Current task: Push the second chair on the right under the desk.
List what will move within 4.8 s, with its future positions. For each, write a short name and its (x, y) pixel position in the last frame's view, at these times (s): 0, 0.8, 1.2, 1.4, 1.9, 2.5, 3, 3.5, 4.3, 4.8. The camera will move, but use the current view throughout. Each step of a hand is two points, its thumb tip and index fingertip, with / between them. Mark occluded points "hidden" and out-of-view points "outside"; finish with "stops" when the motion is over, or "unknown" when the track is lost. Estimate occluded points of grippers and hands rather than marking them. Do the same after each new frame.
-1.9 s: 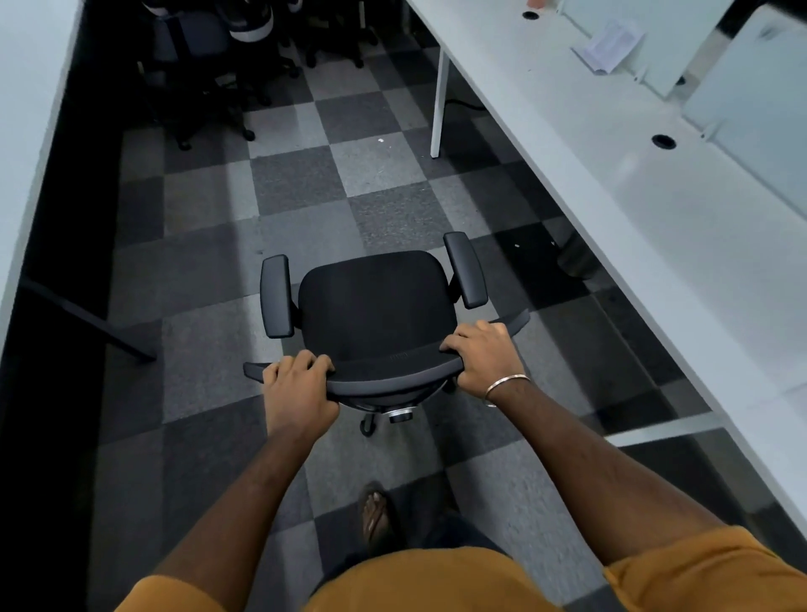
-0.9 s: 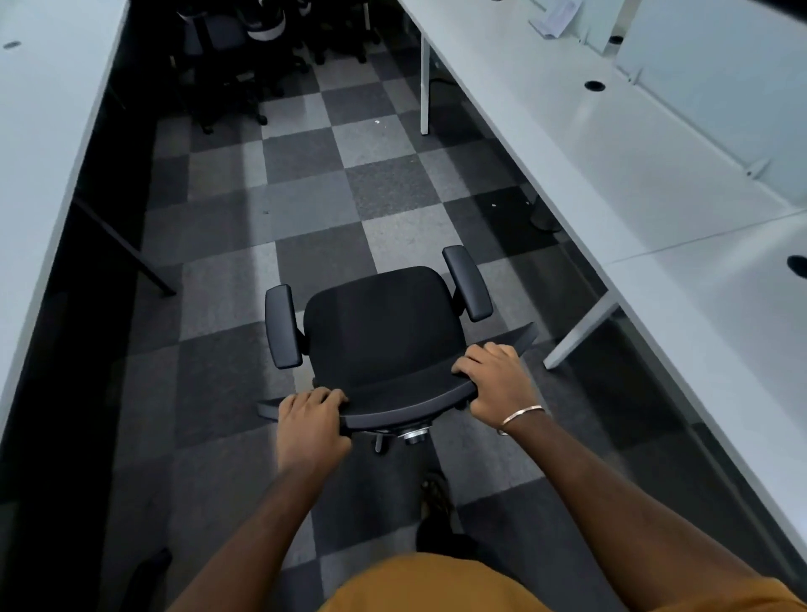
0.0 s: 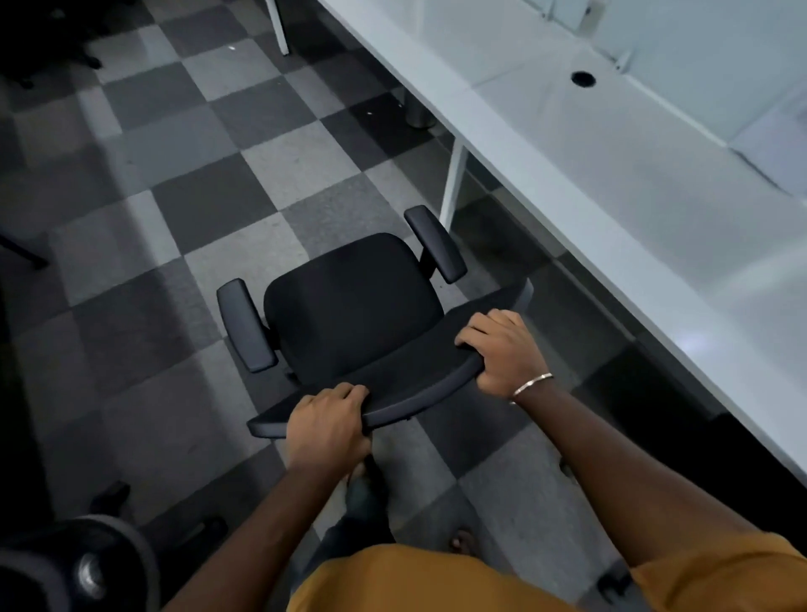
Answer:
black office chair with padded armrests: (362, 331) (475, 408) (469, 394) (460, 386) (465, 356) (482, 303) (461, 282) (396, 272) (455, 236) (498, 226)
left hand: (363, 433)/(364, 403) (440, 536)/(442, 496) (370, 464)/(391, 432) (348, 431)/(373, 402) (357, 370)/(381, 350) (385, 284)/(408, 273) (357, 245)/(368, 236) (283, 229)/(299, 225) (369, 165)/(384, 162) (451, 148)/(461, 142)
right hand: (486, 374)/(465, 350) (597, 545)/(582, 513) (507, 538)/(498, 501) (466, 525)/(463, 480) (456, 450)/(458, 406) (463, 352)/(474, 315) (394, 298)/(423, 277) (321, 298)/(347, 284) (400, 226)/(425, 230) (517, 217)/(540, 199)

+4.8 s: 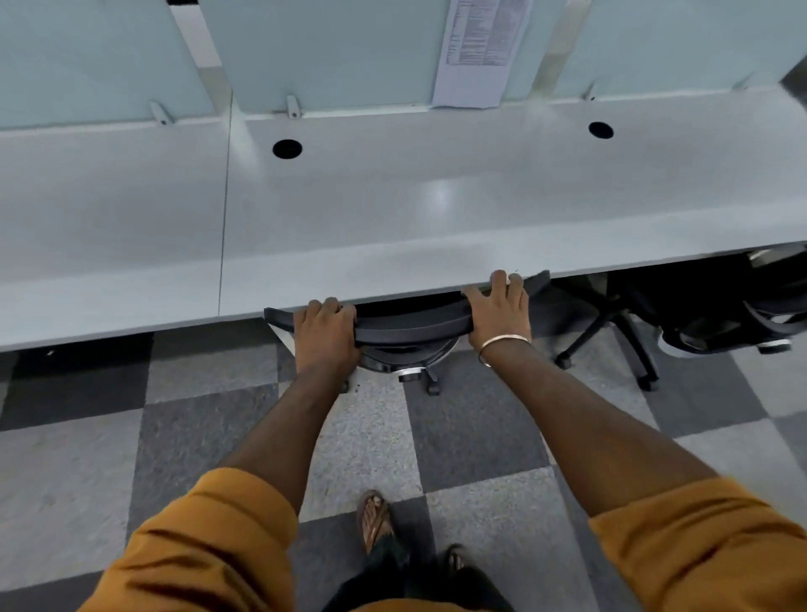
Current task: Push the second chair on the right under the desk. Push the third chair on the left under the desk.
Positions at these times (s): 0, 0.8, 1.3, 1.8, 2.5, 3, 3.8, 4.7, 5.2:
black office chair with padded armrests: (406, 326) (399, 350) (388, 343) (390, 330) (396, 337) (396, 334) (396, 334) hidden hidden
left hand: (346, 347)/(345, 332) (370, 395)/(356, 383) (328, 378)/(335, 366) (367, 343)/(358, 327) (431, 405)/(409, 335) (432, 462)/(410, 402) outside outside outside
right hand: (482, 331)/(470, 297) (477, 354)/(459, 331) (465, 366)/(452, 342) (458, 333)/(447, 308) (472, 393)/(479, 327) (481, 437)/(480, 384) (238, 585)/(231, 515) outside outside

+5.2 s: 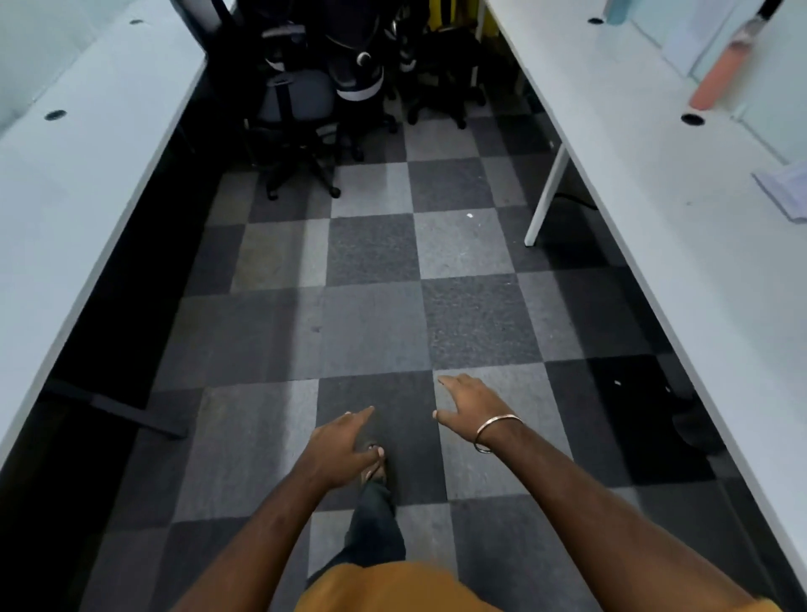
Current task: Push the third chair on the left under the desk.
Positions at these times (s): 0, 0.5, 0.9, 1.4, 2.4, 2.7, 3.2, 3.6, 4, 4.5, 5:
black mesh office chair missing one armrest pad: (285, 96) (285, 96) (285, 96) (285, 96) (275, 88) (277, 89) (298, 111) (313, 121) (310, 122) (310, 125) (318, 149)
left hand: (382, 448)/(368, 406) (296, 269)/(293, 264) (292, 180)/(289, 185) (254, 124)/(250, 129) (172, 53)/(170, 60) (171, 41)/(172, 58) (185, 43)/(185, 50) (220, 42)/(222, 18) (256, 44)/(256, 37) (268, 50)/(273, 45) (261, 76)/(270, 70)
right hand: (434, 412)/(443, 379) (366, 259)/(377, 242) (352, 186)/(360, 179) (296, 119)/(300, 120) (174, 17)/(187, 16) (182, 18)/(188, 13) (252, 36)/(257, 31) (282, 49)/(284, 38) (297, 48)/(299, 39) (305, 55)/(306, 50) (299, 78)/(302, 74)

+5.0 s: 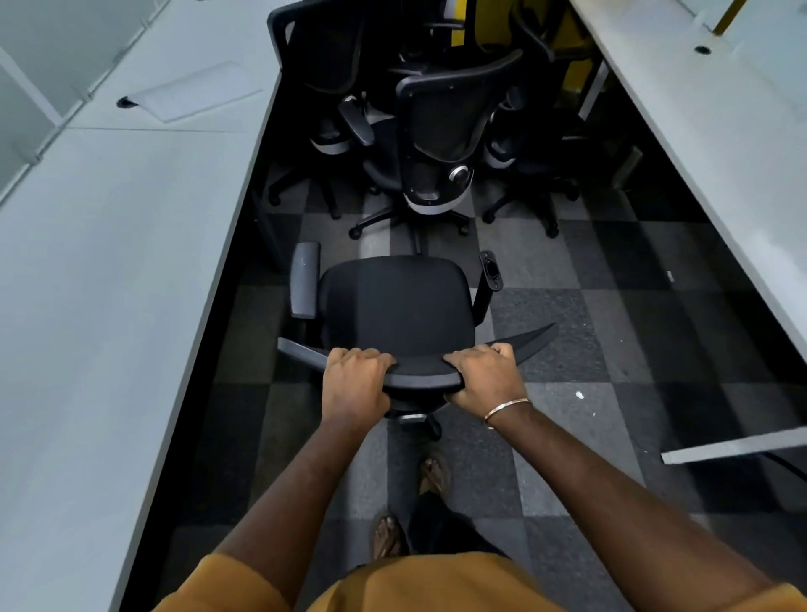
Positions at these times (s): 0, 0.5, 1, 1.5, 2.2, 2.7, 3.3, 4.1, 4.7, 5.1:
black mesh office chair missing one armrest pad: (398, 334) (471, 522) outside outside hidden hidden hidden hidden hidden hidden
left hand: (374, 390)/(390, 368) (394, 549)/(406, 511) outside outside outside unknown
right hand: (451, 394)/(451, 373) (504, 545)/(516, 523) outside outside outside unknown

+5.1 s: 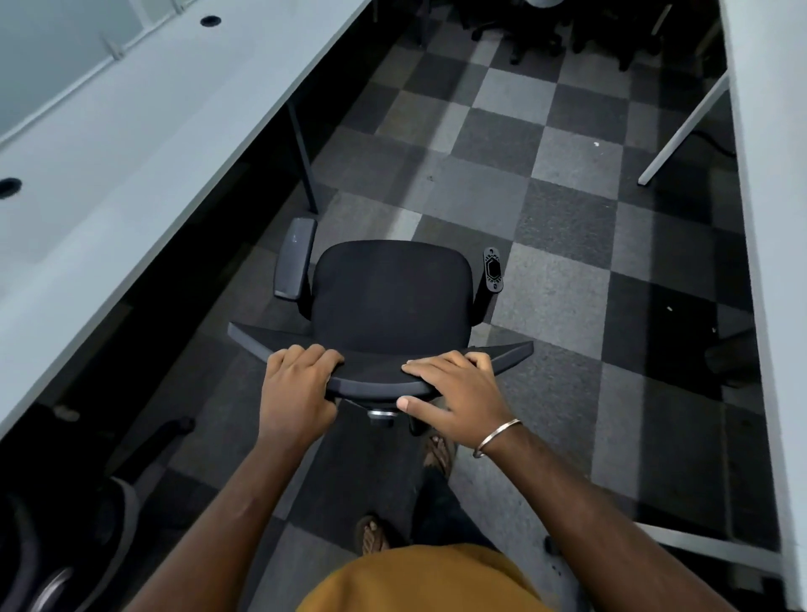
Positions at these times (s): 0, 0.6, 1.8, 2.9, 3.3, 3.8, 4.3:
black mesh office chair missing one armrest pad: (388, 328) (348, 348) (304, 261) (299, 125) (301, 102) (282, 91) (273, 87)
left hand: (320, 399)/(334, 369) (348, 451)/(348, 409) (352, 301)/(328, 279) (334, 142)/(312, 130) (327, 112)/(305, 104) (301, 92)/(281, 84) (286, 87)/(267, 79)
right hand: (400, 395)/(406, 366) (409, 361)/(408, 359) (359, 231)/(375, 246) (333, 99)/(344, 116) (323, 74)/(337, 91) (299, 50)/(303, 69) (288, 46)/(288, 61)

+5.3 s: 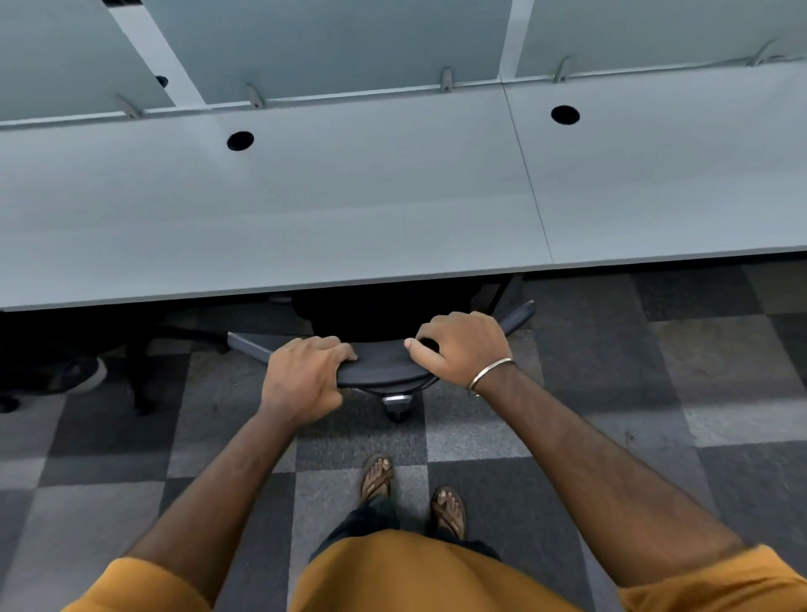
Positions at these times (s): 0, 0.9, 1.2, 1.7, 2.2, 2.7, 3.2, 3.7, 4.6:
black mesh office chair missing one armrest pad: (385, 343) (314, 311) (304, 317) (304, 356) (283, 391) (277, 351) (286, 315) (338, 293) (321, 311)
left hand: (330, 393)/(348, 365) (259, 340)/(282, 314) (265, 342)/(280, 312) (237, 395)/(253, 368) (214, 446)/(228, 418) (211, 392)/(233, 362) (243, 347)/(261, 322) (325, 328)/(329, 292) (335, 376)/(337, 310)
right hand: (411, 338)/(430, 344) (335, 296)/(361, 307) (335, 299)/(358, 309) (346, 390)/(363, 344) (319, 439)/(348, 400) (305, 402)/(339, 370) (334, 354)/(366, 325) (408, 312)/(417, 283) (408, 367)/(435, 315)

